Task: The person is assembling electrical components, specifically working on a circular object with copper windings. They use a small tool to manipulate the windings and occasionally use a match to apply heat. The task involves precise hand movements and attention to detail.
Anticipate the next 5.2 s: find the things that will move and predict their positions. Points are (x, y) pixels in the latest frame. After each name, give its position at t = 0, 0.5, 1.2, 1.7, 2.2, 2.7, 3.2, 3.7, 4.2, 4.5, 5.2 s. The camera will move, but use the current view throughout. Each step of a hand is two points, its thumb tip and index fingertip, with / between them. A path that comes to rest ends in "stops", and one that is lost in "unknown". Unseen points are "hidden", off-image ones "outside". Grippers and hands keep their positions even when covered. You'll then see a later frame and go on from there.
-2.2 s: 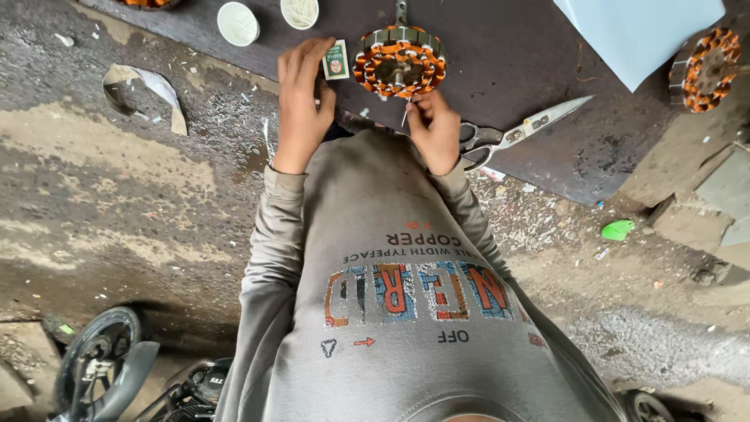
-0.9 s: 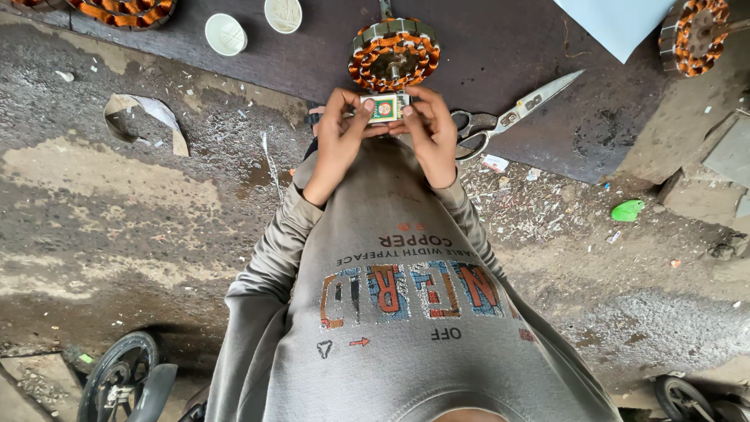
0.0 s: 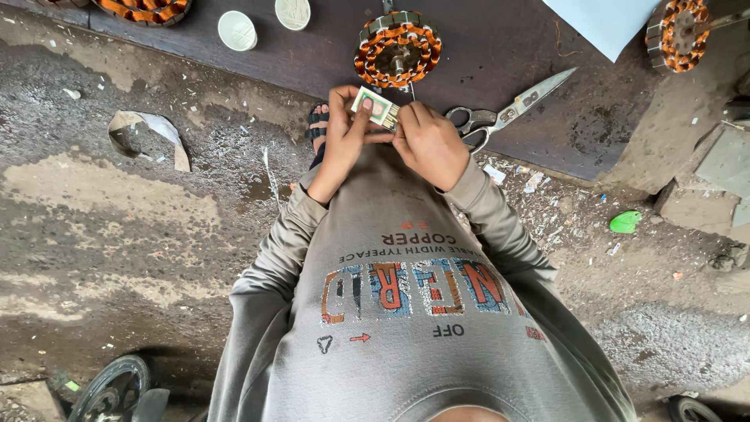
green and white matchbox: (374, 107) (389, 101) (394, 109) (350, 74) (351, 60) (351, 60) (351, 60) (351, 60) (351, 60) (351, 60) (350, 38)
wooden matchstick: hidden hidden (417, 119) (416, 66) (415, 60) hidden hidden hidden hidden hidden hidden
left hand: (367, 102)/(361, 93) (395, 131)/(377, 80) (390, 134)/(382, 85) (348, 98)/(331, 69) (405, 62)/(411, 44) (437, 54)/(442, 41) (437, 54)/(440, 42) (436, 53)/(438, 41) (438, 52)/(441, 40) (439, 54)/(441, 41) (345, 70)/(336, 28)
right hand: (400, 131)/(406, 123) (412, 117)/(405, 91) (422, 113)/(433, 113) (433, 61)/(435, 68) (430, 58)/(431, 69) (437, 58)/(436, 67) (438, 59)/(438, 70) (437, 58)/(436, 69) (439, 57)/(439, 68) (438, 56)/(439, 68) (486, 168)/(502, 152)

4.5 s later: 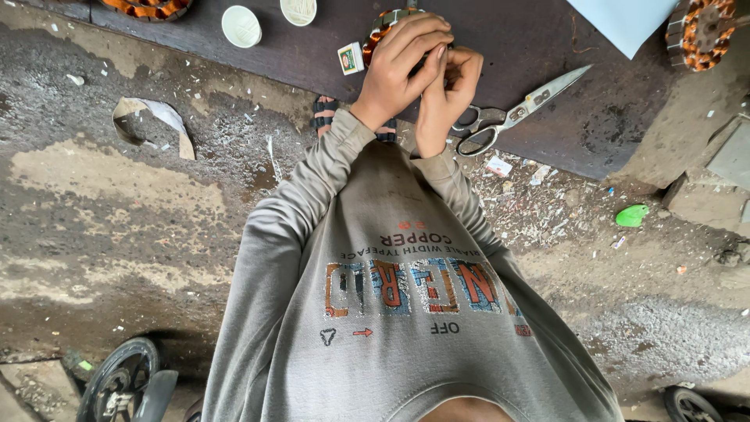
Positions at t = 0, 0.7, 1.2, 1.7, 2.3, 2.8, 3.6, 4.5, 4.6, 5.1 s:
green and white matchbox: (350, 57) (350, 35) (347, 41) (336, 71) (381, 117) (394, 102) (384, 107) (373, 100) (376, 100) (379, 86)
left hand: (440, 51)/(443, 38) (345, 68)/(336, 25) (344, 62)/(335, 31) (355, 92)/(341, 54) (383, 142)/(382, 89) (386, 131)/(383, 85) (378, 137)/(368, 92) (357, 115)/(350, 113) (356, 111)/(353, 109) (370, 103)/(358, 103)
right hand: (440, 53)/(441, 65) (488, 166)/(505, 150) (419, 131)/(429, 109) (389, 122)/(395, 100) (396, 118)/(396, 106) (419, 96)/(415, 98) (399, 95)/(403, 85) (379, 93)/(384, 81) (381, 95)/(385, 81) (386, 78)/(385, 76)

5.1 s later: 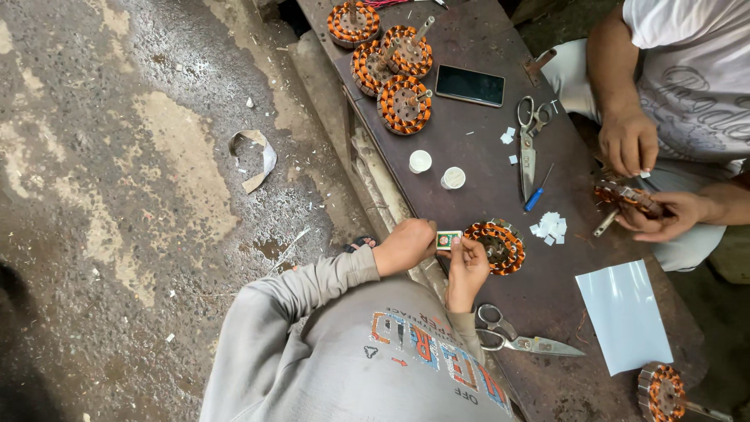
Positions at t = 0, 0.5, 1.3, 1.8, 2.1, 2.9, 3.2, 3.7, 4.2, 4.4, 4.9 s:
green and white matchbox: (448, 240) (450, 243) (469, 249) (456, 262) (467, 263) (430, 273) (443, 272) (449, 271) (464, 244) (458, 243) (457, 226)
wooden matchstick: hidden hidden hidden hidden (455, 260) (452, 250) (468, 248) (479, 249) (492, 282) (493, 256) (499, 267)
left hand: (434, 243)/(427, 237) (436, 251)/(438, 235) (452, 251)/(456, 242) (443, 262)/(444, 255) (447, 250)/(447, 245) (451, 235)/(445, 246) (465, 241)/(457, 248) (472, 232)/(465, 242) (468, 195)/(469, 212) (460, 197)/(461, 213) (452, 200)/(448, 202)
right hand: (457, 240)/(455, 239) (464, 247)/(461, 242) (471, 252)/(480, 248) (460, 262)/(466, 258) (476, 264)/(485, 263) (456, 258)/(461, 253) (470, 256)/(478, 251) (488, 257)/(495, 256) (488, 279)/(495, 276) (493, 268)/(497, 267) (507, 273)/(505, 277)

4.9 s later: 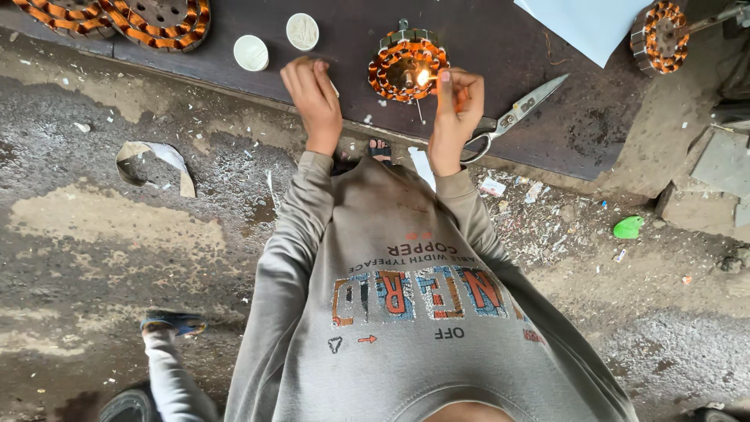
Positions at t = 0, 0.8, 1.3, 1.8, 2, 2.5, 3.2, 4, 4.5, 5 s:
green and white matchbox: (344, 101) (316, 81) stops
copper-wound fan stator with shaft: (408, 66) (408, 66) (408, 66) (408, 66) (408, 66) (408, 66) (408, 66) (370, 65) (381, 93) (392, 66)
wooden matchstick: (431, 77) (428, 71) (426, 72) hidden hidden hidden (481, 89) (501, 118) (502, 120) (468, 107)
left hand: (320, 64)/(321, 68) (435, 79)/(439, 52) (432, 75)/(435, 55) (431, 76)/(434, 56) (432, 76)/(434, 56) (430, 77)/(432, 56) (194, 110)/(226, 119) (380, 25)/(366, 38) (389, 40)/(382, 58) (396, 56)/(393, 53)
right hand: (443, 75)/(446, 80) (439, 69)/(440, 73) (437, 71)/(439, 75) (437, 70)/(438, 76) (437, 71)/(438, 77) (436, 71)/(437, 77) (498, 90)/(496, 93) (518, 125)/(513, 128) (518, 124)/(514, 127) (484, 107)/(481, 108)

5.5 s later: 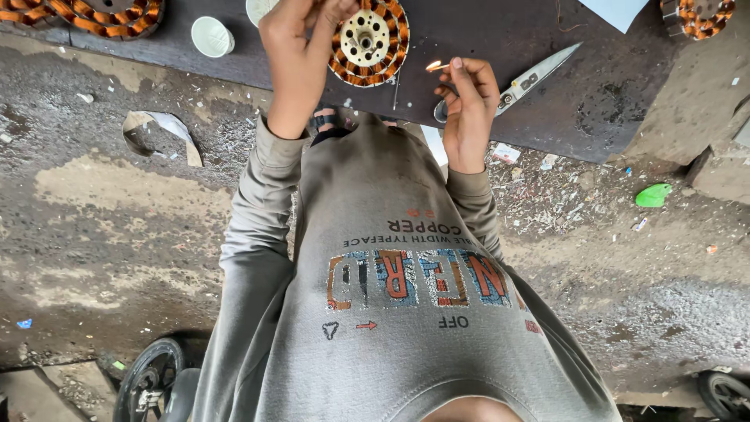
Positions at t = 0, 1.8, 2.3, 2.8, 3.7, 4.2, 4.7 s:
copper-wound fan stator with shaft: (367, 41) (317, 90) (317, 90) (317, 90) hidden hidden hidden

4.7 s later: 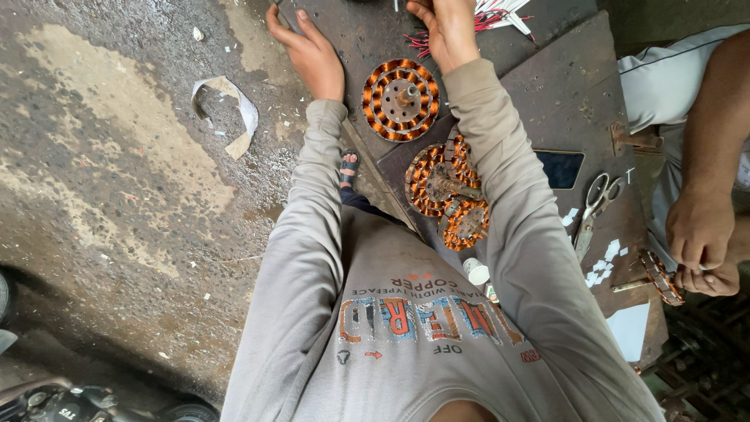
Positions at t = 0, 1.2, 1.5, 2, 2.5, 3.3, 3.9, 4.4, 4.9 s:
wooden matchstick: hidden (385, 10) (384, 5) (371, 3) outside hidden hidden (390, 10) hidden
left hand: (300, 15)/(271, 4) (294, 24)/(266, 13) (294, 23)/(267, 12) (295, 22)/(268, 11) (296, 20)/(268, 9) (299, 19)/(272, 8) (297, 16)/(269, 5) (291, 18)/(269, 4) (304, 150)/(296, 143)

